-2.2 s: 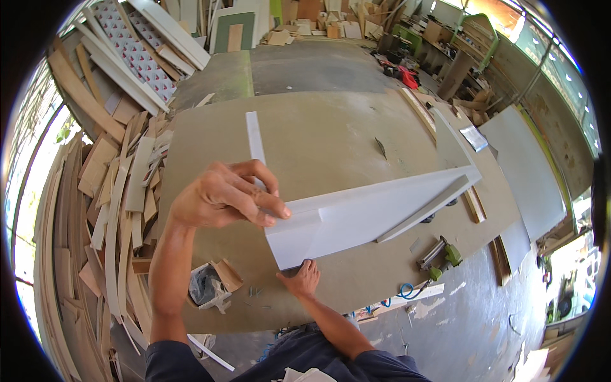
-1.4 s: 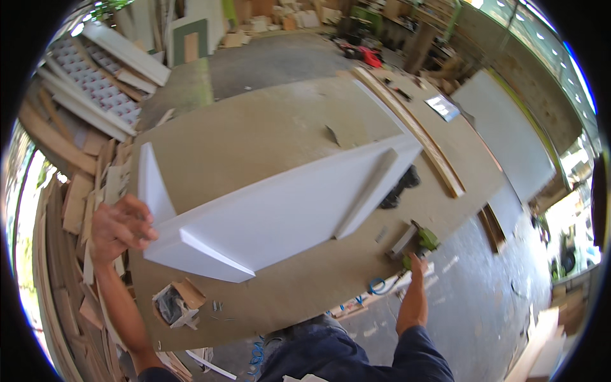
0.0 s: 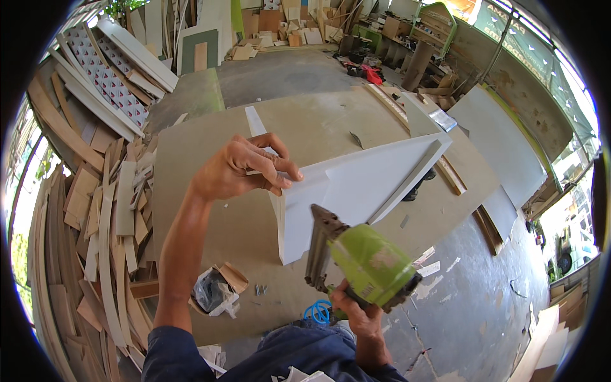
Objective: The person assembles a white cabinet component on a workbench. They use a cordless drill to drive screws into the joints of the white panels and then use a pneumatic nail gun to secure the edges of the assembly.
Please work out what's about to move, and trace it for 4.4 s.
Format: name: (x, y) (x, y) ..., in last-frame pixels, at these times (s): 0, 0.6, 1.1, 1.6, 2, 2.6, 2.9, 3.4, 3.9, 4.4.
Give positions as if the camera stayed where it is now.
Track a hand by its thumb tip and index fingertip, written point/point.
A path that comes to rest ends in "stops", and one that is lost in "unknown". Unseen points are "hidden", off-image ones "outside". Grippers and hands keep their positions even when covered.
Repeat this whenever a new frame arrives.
green pneumatic nail gun: (363, 265) (346, 262) (350, 258) (366, 252) (374, 263) (392, 274) (403, 286) (396, 284) (381, 260) (382, 252)
left hand: (280, 196)/(288, 187) (278, 198)/(288, 188) (276, 197)/(287, 186) (276, 198)/(287, 187) (280, 210)/(289, 183) (279, 253)/(280, 238) (276, 256)/(277, 247) (386, 266)/(386, 259) (364, 211)/(369, 205) (362, 208)/(368, 204)
right hand: (340, 293)/(339, 291) (319, 295)/(324, 279) (328, 288)/(331, 280) (341, 282)/(341, 277) (356, 287)/(354, 275) (381, 285)/(381, 268) (395, 293)/(394, 279) (387, 288)/(384, 278) (372, 267)/(368, 264) (374, 258)/(369, 253)

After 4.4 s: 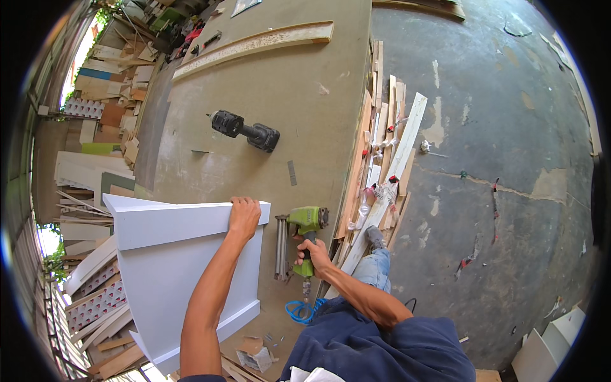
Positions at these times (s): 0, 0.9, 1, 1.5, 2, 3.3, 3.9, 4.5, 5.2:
green pneumatic nail gun: (305, 227) (299, 222) (298, 223) (296, 220) (296, 219) (295, 226) (296, 226) (301, 222) (282, 214)
left hand: (248, 216)/(248, 206) (247, 217)/(248, 209) (247, 217)/(249, 209) (246, 220)/(249, 209) (246, 222)/(250, 208) (248, 213)/(250, 208) (248, 216)/(251, 207) (207, 233)/(209, 204) (208, 227)/(209, 207)
right hand: (301, 245)/(296, 240) (293, 240)/(288, 234) (293, 239)/(288, 233) (291, 237)/(286, 231) (291, 236)/(286, 230) (292, 243)/(287, 238) (294, 243)/(288, 239) (297, 238)/(291, 233) (281, 233)/(279, 230)

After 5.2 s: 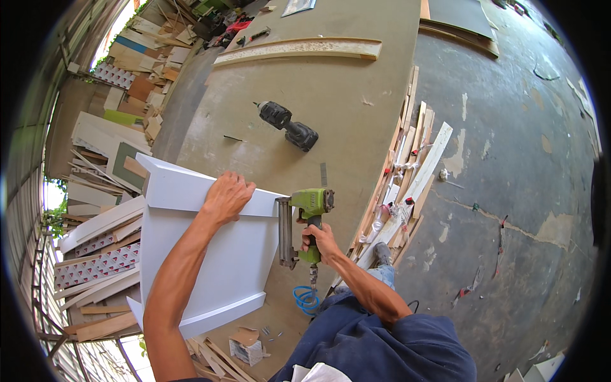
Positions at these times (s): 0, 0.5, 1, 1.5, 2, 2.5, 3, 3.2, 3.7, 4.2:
green pneumatic nail gun: (308, 211) (308, 211) (290, 205) (291, 204) (282, 201) (272, 196) (265, 194) (256, 192) (272, 213) (252, 212)
left hand: (234, 210)/(240, 191) (232, 214)/(238, 191) (207, 207)/(209, 184) (209, 208)/(210, 186) (206, 208)/(207, 183) (183, 208)/(190, 170) (190, 210)/(197, 152) (186, 209)/(183, 143) (182, 181)/(181, 150) (183, 178)/(182, 162)
right hand: (305, 229)/(302, 227) (304, 232)/(300, 228) (288, 229)/(283, 222) (288, 228)/(282, 219) (282, 230)/(274, 218) (272, 226)/(264, 214) (266, 227)/(256, 213) (257, 227)/(247, 213) (269, 242)/(262, 228) (249, 245)/(242, 231)

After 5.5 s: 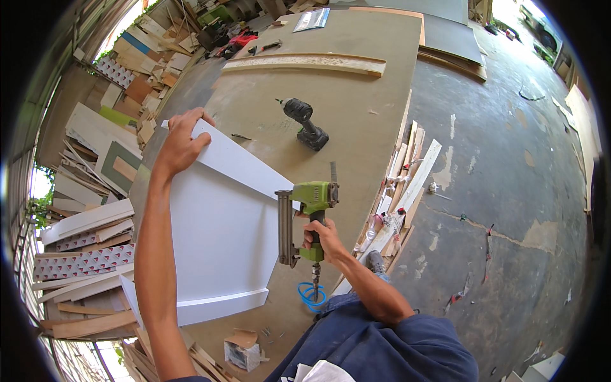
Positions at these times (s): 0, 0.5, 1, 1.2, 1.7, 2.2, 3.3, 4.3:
green pneumatic nail gun: (310, 204) (314, 209) (315, 210) (321, 213) (344, 218) (340, 233) (324, 241) (324, 241)
left hand: (205, 138)/(207, 127) (204, 136)/(206, 127) (205, 136)/(208, 125) (206, 134)/(203, 118) (162, 222)/(154, 216) (154, 321)/(135, 279) (177, 320)/(148, 317) (233, 306)/(222, 294)
right hand: (307, 224)/(302, 221) (311, 225)/(307, 223) (312, 225)/(306, 221) (319, 228)/(313, 225) (348, 225)/(344, 228) (344, 238)/(336, 236) (268, 293)/(277, 275) (266, 294)/(274, 280)

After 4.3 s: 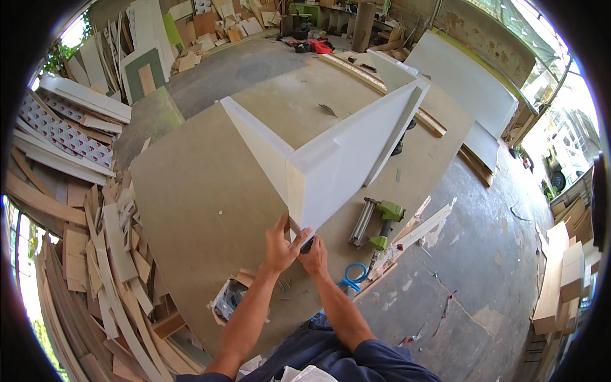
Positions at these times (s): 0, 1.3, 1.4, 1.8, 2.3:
green pneumatic nail gun: (384, 217) (384, 217) (384, 217) (382, 217) (363, 241)
left hand: (309, 228)/(299, 211) (304, 231)/(298, 224) (305, 232)/(299, 224) (303, 232)/(296, 225) (301, 231)/(293, 226)
right hand: (295, 249)/(311, 238) (311, 247)/(328, 231) (353, 230)/(370, 223) (375, 230)/(383, 235) (354, 253)/(352, 249)

